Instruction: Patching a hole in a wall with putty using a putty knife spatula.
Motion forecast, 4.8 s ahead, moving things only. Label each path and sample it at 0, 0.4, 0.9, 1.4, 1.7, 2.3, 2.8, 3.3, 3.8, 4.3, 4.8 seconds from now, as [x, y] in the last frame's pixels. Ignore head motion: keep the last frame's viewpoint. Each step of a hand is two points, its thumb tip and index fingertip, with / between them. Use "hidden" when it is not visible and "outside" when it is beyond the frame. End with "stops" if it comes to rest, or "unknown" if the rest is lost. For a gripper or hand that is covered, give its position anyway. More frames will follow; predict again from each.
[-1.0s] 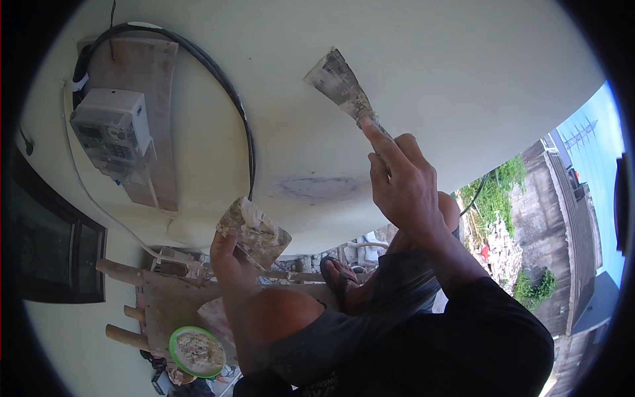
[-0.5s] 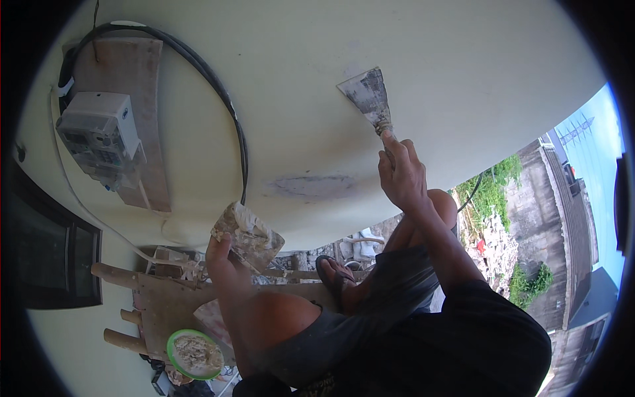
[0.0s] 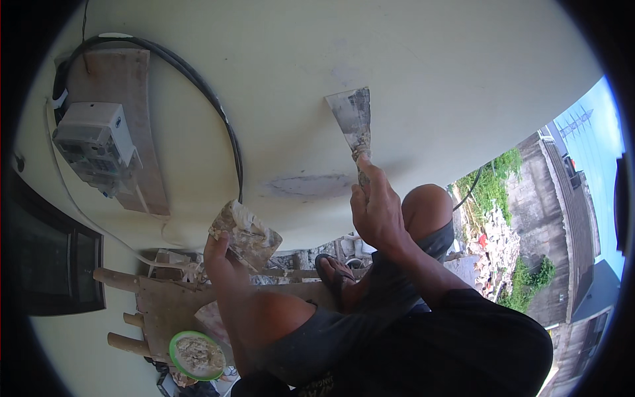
narrow putty knife with handle: [357, 139] [353, 155] [315, 214] [381, 132] [376, 126] [366, 132] [377, 152] [385, 157] [362, 164] [243, 230] [228, 211]
wide scraper blade loaded with putty: [245, 235] [243, 233] [243, 226] [242, 227] [244, 229] [245, 233] [249, 233] [248, 233] [247, 237] [203, 251] [162, 281]
left hand: [226, 233]/[225, 215] [221, 230]/[222, 212] [223, 223]/[224, 203] [218, 224]/[218, 204] [222, 228]/[222, 208] [228, 226]/[228, 208] [229, 231]/[228, 211] [229, 230]/[228, 210] [226, 235]/[224, 215] [181, 253]/[187, 223] [144, 289]/[139, 261]
right hand: [361, 188]/[367, 157] [359, 199]/[365, 170] [373, 239]/[346, 217] [398, 186]/[396, 152] [384, 172]/[385, 145] [372, 183]/[379, 148] [380, 200]/[385, 169] [391, 205]/[395, 172] [374, 209]/[371, 178] [287, 250]/[263, 227] [274, 234]/[248, 214]

